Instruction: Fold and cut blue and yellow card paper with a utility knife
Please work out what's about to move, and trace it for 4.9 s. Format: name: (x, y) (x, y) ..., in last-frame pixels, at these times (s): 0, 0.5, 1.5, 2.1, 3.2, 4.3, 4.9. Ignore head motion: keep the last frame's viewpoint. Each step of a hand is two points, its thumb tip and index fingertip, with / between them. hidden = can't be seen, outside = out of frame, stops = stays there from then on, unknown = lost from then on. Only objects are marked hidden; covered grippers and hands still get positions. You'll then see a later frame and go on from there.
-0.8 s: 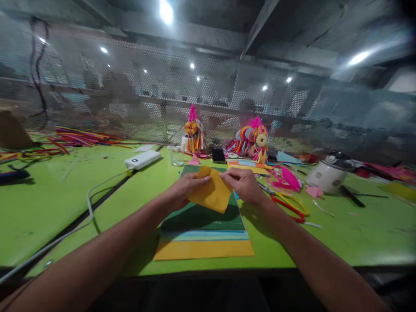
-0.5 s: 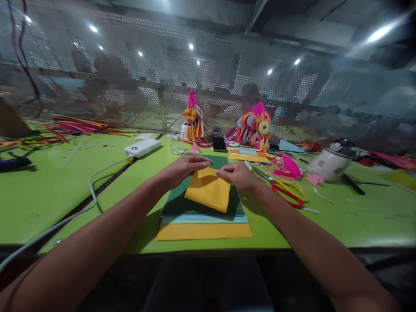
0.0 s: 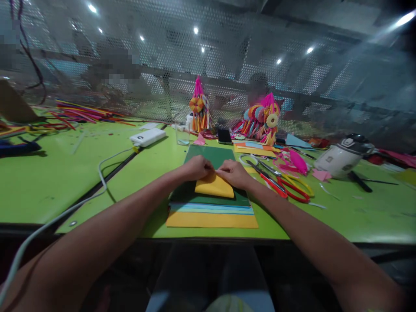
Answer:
left hand: (209, 172)/(212, 174) (212, 174)/(212, 174) (211, 173)/(213, 176) (218, 182)/(216, 179) (215, 179)/(213, 179) (206, 175)/(209, 173) (210, 179)/(208, 174)
right hand: (216, 172)/(217, 176) (216, 173)/(216, 173) (214, 203)/(212, 187) (213, 216)/(214, 197) (195, 226)/(201, 203) (273, 176)/(271, 180) (224, 193)/(232, 183)

